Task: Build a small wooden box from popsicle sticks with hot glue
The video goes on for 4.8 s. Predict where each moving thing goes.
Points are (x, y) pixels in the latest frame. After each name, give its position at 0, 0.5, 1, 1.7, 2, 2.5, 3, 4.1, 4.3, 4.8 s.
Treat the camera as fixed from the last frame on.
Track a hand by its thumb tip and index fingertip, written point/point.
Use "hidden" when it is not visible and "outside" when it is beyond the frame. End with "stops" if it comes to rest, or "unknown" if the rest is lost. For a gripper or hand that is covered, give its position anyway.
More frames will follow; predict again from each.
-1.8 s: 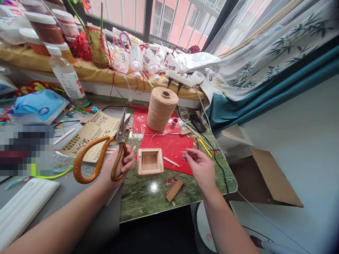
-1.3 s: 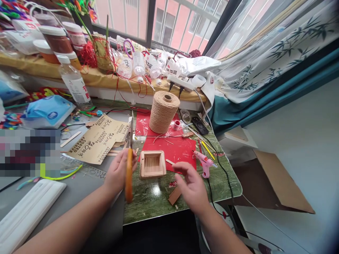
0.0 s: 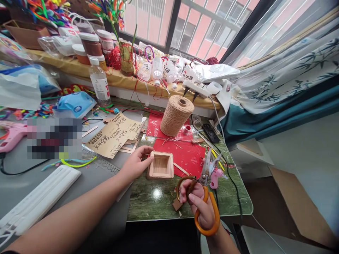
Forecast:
orange-handled scissors: (202, 190) (196, 183) (187, 179) (189, 179) (192, 179) (193, 179) (194, 178) (195, 176) (193, 175) (213, 180)
popsicle-stick box: (161, 165) (161, 165) (162, 166) (161, 167) (159, 167) (158, 165) (157, 164) (158, 165) (160, 162) (160, 152)
left hand: (154, 158)/(153, 150) (156, 178)/(154, 149) (158, 184)/(157, 154) (152, 181)/(158, 153) (147, 177)/(157, 148) (145, 172)/(159, 148) (146, 172)/(159, 149) (147, 173)/(159, 150) (151, 173)/(158, 147) (159, 162)/(153, 142)
right hand: (189, 193)/(184, 186) (188, 185)/(194, 185) (186, 184)/(191, 182) (191, 184)/(194, 181) (195, 186)/(198, 183) (196, 186)/(200, 184) (197, 183)/(200, 183) (191, 181)/(197, 184) (191, 182)/(195, 183) (210, 186)/(210, 178)

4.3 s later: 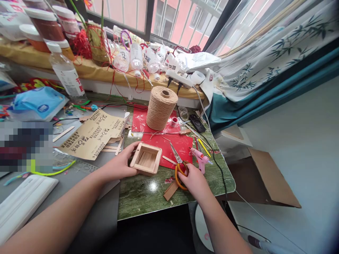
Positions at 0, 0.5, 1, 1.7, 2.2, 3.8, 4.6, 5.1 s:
orange-handled scissors: (181, 167) (197, 169) (221, 158) (216, 163) stops
popsicle-stick box: (147, 158) (145, 148) (147, 149) (150, 153) (155, 159) (158, 163) (159, 167) (136, 137)
left hand: (138, 170)/(143, 143) (145, 158)/(138, 138) (147, 160)/(140, 139) (144, 165)/(140, 141) (145, 173)/(143, 139) (147, 175)/(148, 160) (145, 176)/(151, 161) (138, 150)/(125, 132)
right hand: (180, 173)/(184, 174) (196, 174)/(197, 166) (219, 161)/(222, 163) (202, 167)/(202, 167) (165, 173)/(166, 152) unknown

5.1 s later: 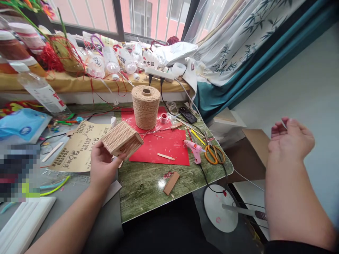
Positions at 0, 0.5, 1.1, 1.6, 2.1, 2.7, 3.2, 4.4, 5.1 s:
popsicle-stick box: (122, 141) (115, 143) (134, 169) (129, 150) (124, 146) (143, 159) stops
left hand: (126, 153)/(110, 138) (93, 147)/(107, 136) (117, 159)/(131, 160) (111, 147)/(122, 141) (104, 146)/(118, 139) (138, 160)/(136, 148) (134, 162)/(134, 159) (154, 183)/(162, 175) (143, 172)/(146, 165)
right hand: (292, 122)/(292, 122) (247, 132)/(251, 134) (164, 148)/(159, 161) (230, 126)/(222, 132) (263, 143)/(253, 138) (192, 161)/(193, 169) (176, 198)/(176, 198) (198, 181)/(200, 176) (177, 184)/(171, 182)

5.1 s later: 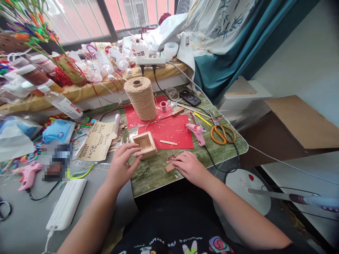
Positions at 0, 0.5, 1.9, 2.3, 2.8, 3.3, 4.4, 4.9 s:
popsicle-stick box: (144, 145) (145, 144) (137, 153) (147, 163) (150, 164) (148, 164) (140, 156) (140, 156)
small brown rectangular block: (171, 167) (172, 142) (172, 152) (165, 147) (167, 132) (169, 133) stops
left hand: (140, 156)/(142, 150) (146, 158)/(143, 147) (139, 170)/(136, 167) (144, 184)/(143, 181) (147, 181)/(147, 181) unknown
right hand: (177, 166)/(171, 164) (177, 148)/(174, 141) (175, 152)/(175, 145) (166, 157)/(161, 146) (169, 140)/(161, 138) (156, 154)/(155, 154) unknown

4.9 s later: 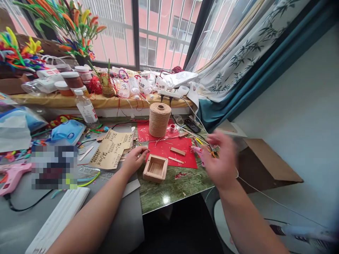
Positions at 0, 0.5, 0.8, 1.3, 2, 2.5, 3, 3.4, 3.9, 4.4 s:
small piece of sandpaper: (131, 188) (131, 188) (131, 188) (131, 188) (131, 188) (131, 188) (126, 189) (133, 148) (150, 160) (170, 148)
left hand: (147, 152)/(148, 153) (144, 151)/(144, 154) (147, 152)/(146, 154) (146, 152)/(146, 153) (147, 154)/(150, 155) (142, 153)/(139, 161) (130, 186)/(128, 183) (139, 150)/(135, 153) (150, 160)/(146, 162) (148, 178)/(151, 150)
right hand: (195, 152)/(196, 144) (202, 197)/(196, 190) (200, 214)/(196, 204) (203, 201)/(201, 196) (192, 210)/(194, 198) (191, 210)/(194, 199) (192, 210)/(195, 200) (192, 209)/(195, 199) (181, 181)/(175, 172) (173, 152)/(170, 151)

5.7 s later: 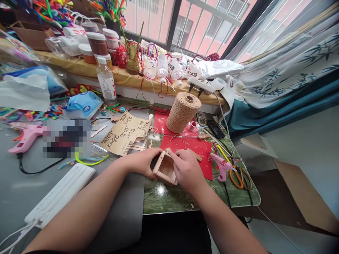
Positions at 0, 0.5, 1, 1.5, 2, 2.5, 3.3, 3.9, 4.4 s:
popsicle-stick box: (166, 168) (168, 167) (170, 159) (168, 161) (167, 159) (168, 159) (167, 160) (164, 159) (164, 160)
small piece of sandpaper: (169, 152) (150, 187) (185, 160) (183, 163) (180, 151) (192, 149) (177, 152) (164, 146) (161, 148)
left hand: (156, 181)/(165, 156) (156, 179)/(165, 156) (162, 171)/(167, 148) (160, 172)/(168, 147) (160, 172)/(167, 146) (160, 173)/(167, 147) (162, 174)/(169, 148) (159, 173)/(164, 153) (158, 173)/(163, 153)
right hand: (173, 162)/(166, 154) (165, 185)/(152, 179) (191, 165)/(184, 156) (191, 172)/(185, 161) (186, 160)/(179, 152) (195, 157)/(191, 149) (182, 162)/(178, 162) (167, 156)/(162, 147) (169, 153)/(160, 147)

